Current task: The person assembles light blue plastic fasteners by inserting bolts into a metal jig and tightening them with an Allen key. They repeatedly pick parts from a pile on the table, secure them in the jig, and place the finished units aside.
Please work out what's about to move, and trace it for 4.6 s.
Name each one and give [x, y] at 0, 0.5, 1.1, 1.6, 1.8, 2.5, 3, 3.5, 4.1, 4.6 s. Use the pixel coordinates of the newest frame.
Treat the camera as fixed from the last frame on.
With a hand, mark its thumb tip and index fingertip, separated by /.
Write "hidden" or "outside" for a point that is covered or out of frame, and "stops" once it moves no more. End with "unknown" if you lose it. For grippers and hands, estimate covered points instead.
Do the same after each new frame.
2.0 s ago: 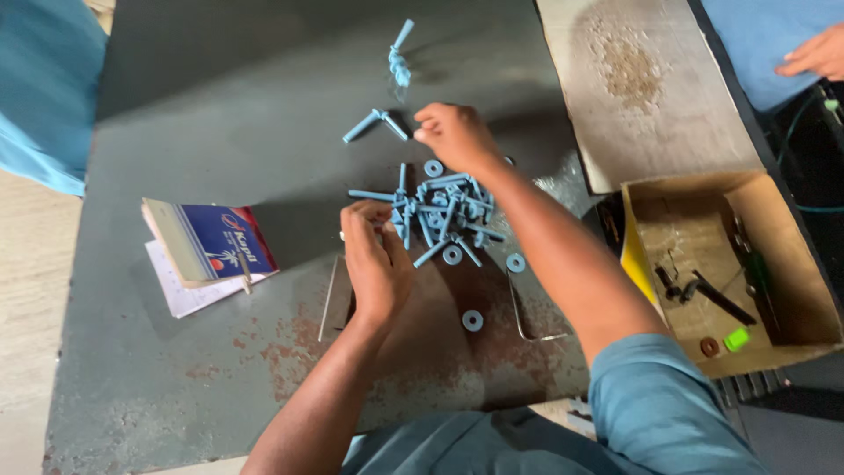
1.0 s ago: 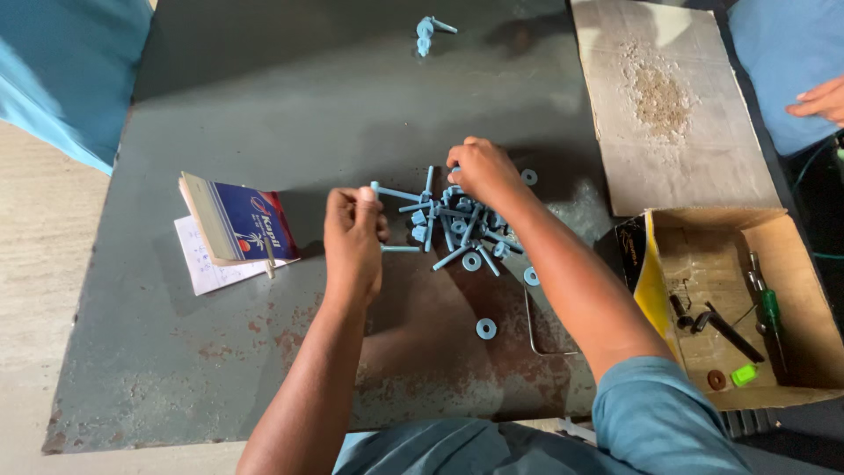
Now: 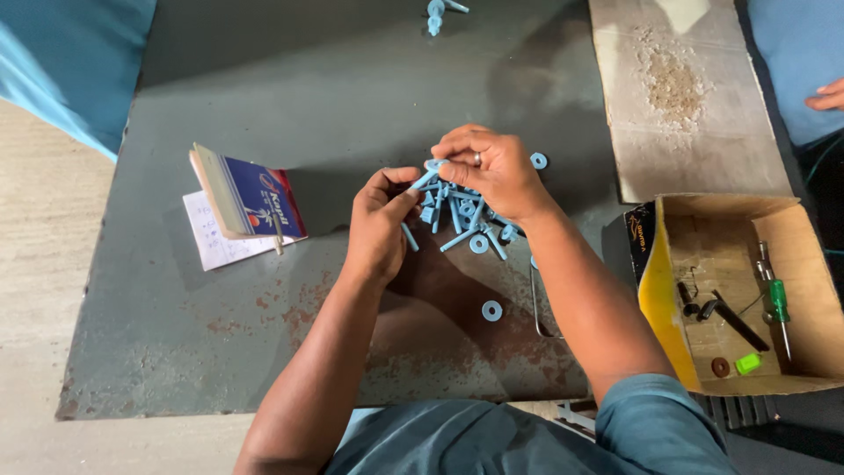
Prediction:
light blue plastic bolt pair: [410, 198] [404, 195] [395, 187] [422, 190] [444, 198] [478, 206] [487, 216] [496, 225] [483, 230] [480, 235]
light blue plastic wing nut: hidden hidden hidden [450, 196] [480, 198] [484, 201] [492, 213] [490, 226] [493, 229] [500, 235]
left hand: [414, 191]/[416, 176] [418, 175]/[404, 152] [402, 165]/[407, 158] [421, 184]/[413, 173] [426, 190]/[422, 186] [448, 198]/[443, 197] [450, 203]/[447, 203] [453, 211]/[451, 215] [458, 216]/[457, 220] [461, 217]/[459, 224]
right hand: [444, 170]/[440, 157] [431, 183]/[436, 165] [429, 220]/[428, 206] [448, 206]/[447, 186] [487, 197]/[485, 182] [492, 207]/[493, 193] [516, 236]/[508, 230] [493, 243]/[504, 220] [483, 240]/[496, 213] [518, 252]/[490, 257]

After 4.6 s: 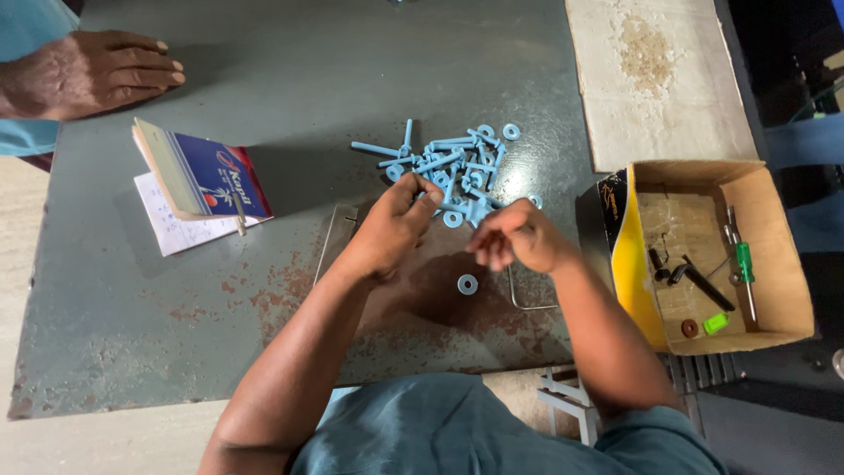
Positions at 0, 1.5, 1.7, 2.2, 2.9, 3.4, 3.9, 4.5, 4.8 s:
light blue plastic bolt pair: [448, 206] outside stops
light blue plastic bolt pair: [397, 150] [388, 149] [374, 116] [299, 129] [338, 152] [397, 174] [413, 180] [421, 185] [425, 188]
light blue plastic washer: hidden hidden hidden hidden [453, 218] [470, 180] [459, 173] hidden hidden
light blue plastic wing nut: hidden hidden hidden hidden hidden [501, 194] [487, 186] [472, 191] [475, 191]
left hand: [437, 194]/[435, 202] [342, 145]/[333, 144] [360, 151]/[337, 131] [310, 116]/[316, 125] [347, 145]/[344, 148] [398, 167]/[394, 173] [415, 175]/[414, 180] stops
right hand: [496, 229]/[468, 235] [414, 147]/[404, 141] [399, 132]/[397, 121] [397, 188]/[389, 174] [454, 222]/[462, 208] [466, 199]/[465, 185] [458, 190]/[457, 168] [468, 203]/[482, 178] [479, 207]/[476, 191]

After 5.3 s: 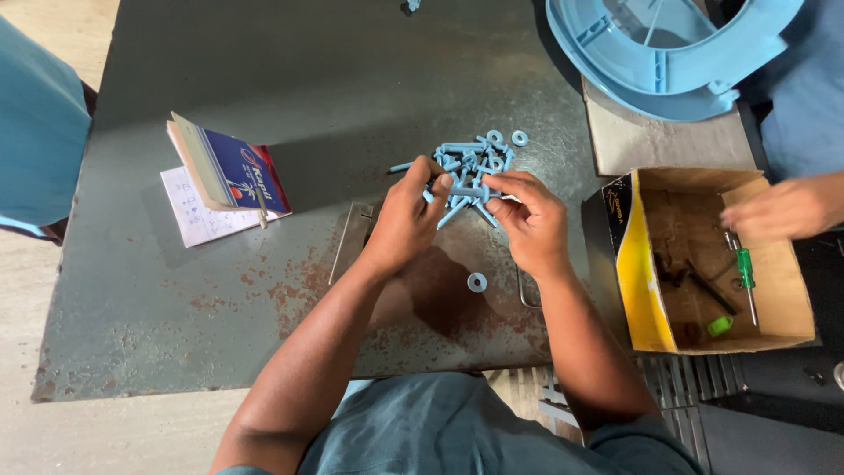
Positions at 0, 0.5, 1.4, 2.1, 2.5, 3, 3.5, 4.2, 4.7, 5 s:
light blue plastic bolt pair: [452, 191] [440, 191] [422, 198] [424, 196] [409, 47] stops
light blue toilet seat ring: [673, 33] [673, 33] [673, 33] [673, 33] [673, 33] [694, 15] [775, 67] outside outside outside
light blue branched plastic sprue with parts: [655, 20] [655, 20] [655, 20] [655, 20] [655, 20] [690, 7] [750, 65] outside outside outside
light blue plastic wing nut: [485, 193] [484, 197] [465, 205] [444, 195] hidden hidden hidden hidden hidden hidden
left hand: [449, 177]/[437, 180] [443, 176]/[443, 188] [422, 178]/[421, 192] [432, 185]/[426, 189] [381, 153]/[357, 114] [407, 151]/[406, 148] [551, 37]/[545, 26] outside outside [663, 472]/[656, 469]
right hand: [494, 204]/[491, 186] [500, 230]/[489, 233] [499, 219]/[485, 200] [453, 201]/[450, 191] [492, 54]/[526, 36] [633, 58]/[631, 61] [640, 265]/[649, 270] outside outside/[597, 472] outside/[601, 469]

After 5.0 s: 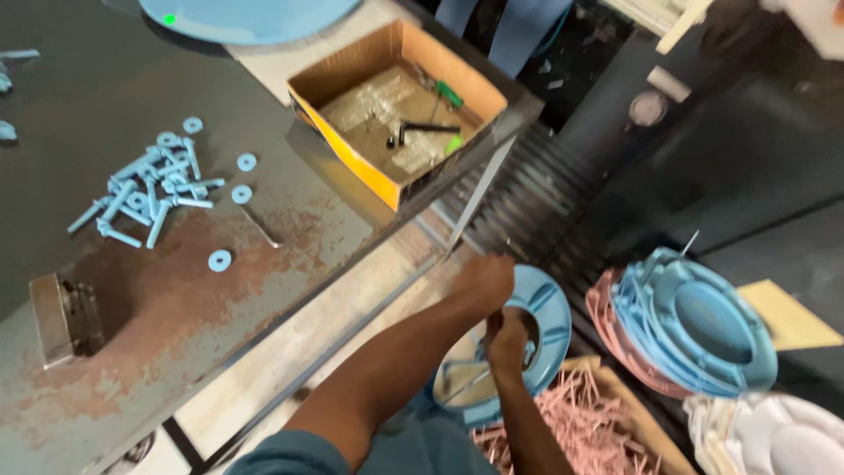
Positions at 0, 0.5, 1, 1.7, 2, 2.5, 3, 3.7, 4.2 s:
light blue toilet seat ring: [504, 343] [496, 344] [485, 324] [469, 324] [482, 316] [488, 316] [532, 328] [505, 301] [412, 120]
light blue branched plastic sprue with parts: [477, 369] [468, 373] [471, 357] [475, 335] [473, 321] [469, 330] [532, 451] [671, 441] outside
left hand: [502, 270]/[501, 273] [501, 277]/[497, 280] [493, 265]/[486, 264] [451, 238]/[446, 235] [477, 230]/[471, 227] [491, 234]/[483, 232] [496, 212]/[490, 212] [461, 233]/[454, 230] [170, 117]/[152, 94]
right hand: [497, 307]/[490, 311] [497, 309]/[488, 309] [478, 293]/[472, 293] [511, 342]/[522, 331] [491, 347]/[516, 318] [456, 341]/[465, 343] [510, 436]/[519, 426] [536, 468]/[548, 463] [468, 387]/[477, 370]

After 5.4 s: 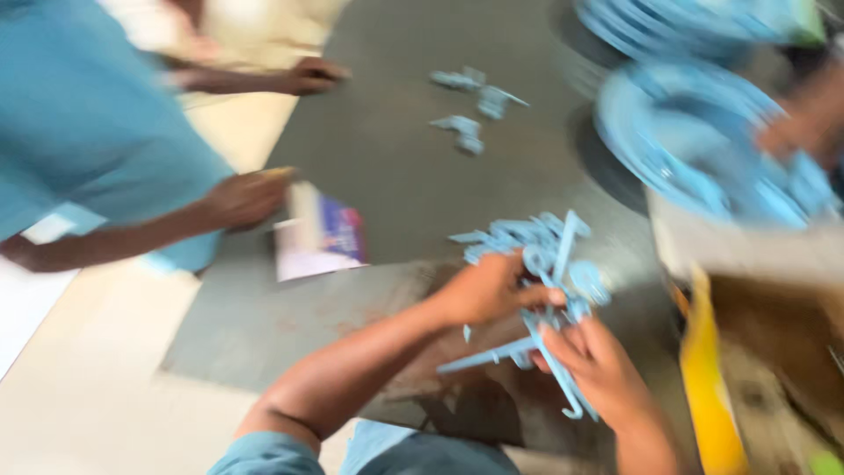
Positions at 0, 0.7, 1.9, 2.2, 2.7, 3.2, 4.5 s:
light blue branched plastic sprue with parts: [547, 317] [517, 322] [505, 358] [506, 346] [498, 350] [474, 355] [487, 369]
left hand: [563, 298]/[552, 276] [504, 315]/[519, 305] [503, 382]/[507, 353] [504, 365]/[503, 349] [497, 351]/[499, 344] [476, 356]/[478, 342] [459, 334]/[472, 356]
right hand: [547, 332]/[548, 312] [550, 301]/[542, 291] [537, 348]/[520, 336] [539, 337]/[536, 318] [529, 335]/[528, 322] [510, 344]/[499, 343] [475, 368]/[477, 353]

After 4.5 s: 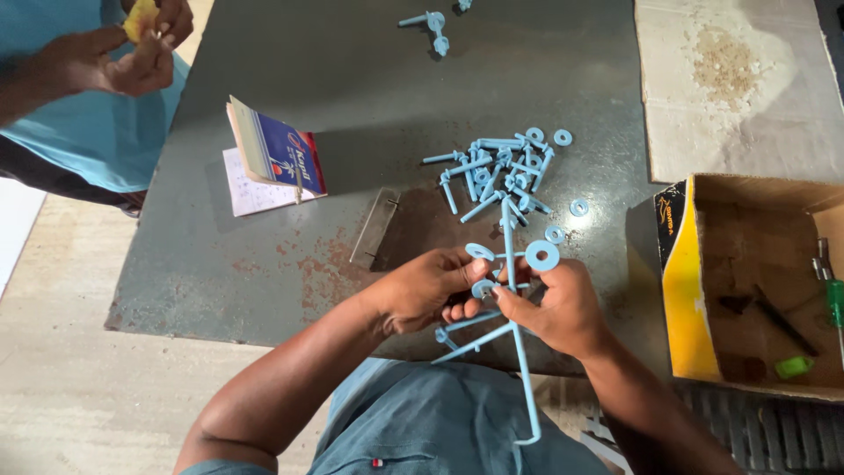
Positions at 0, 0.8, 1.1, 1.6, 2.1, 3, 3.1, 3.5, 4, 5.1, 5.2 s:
light blue branched plastic sprue with parts: [512, 297] [526, 301] [524, 305] [550, 296] [532, 278] [520, 313] [522, 313] [518, 324] [515, 330] [516, 339] [522, 333]
left hand: [482, 261]/[495, 283] [502, 303]/[503, 280] [501, 269]/[500, 292] [528, 272]/[525, 258] [475, 233]/[456, 246] [513, 272]/[528, 247] [513, 277]/[535, 249] [515, 297]/[507, 289] [511, 329]/[532, 310] [502, 324]/[531, 316] [495, 324]/[523, 315]
right hand: [498, 296]/[501, 280] [516, 283]/[509, 281] [515, 302]/[520, 288] [544, 275]/[539, 272] [522, 266]/[521, 267] [560, 270]/[559, 260] [561, 270]/[555, 265] [541, 300]/[550, 284] [552, 312]/[544, 315] [568, 322]/[554, 307] [573, 322]/[556, 309]

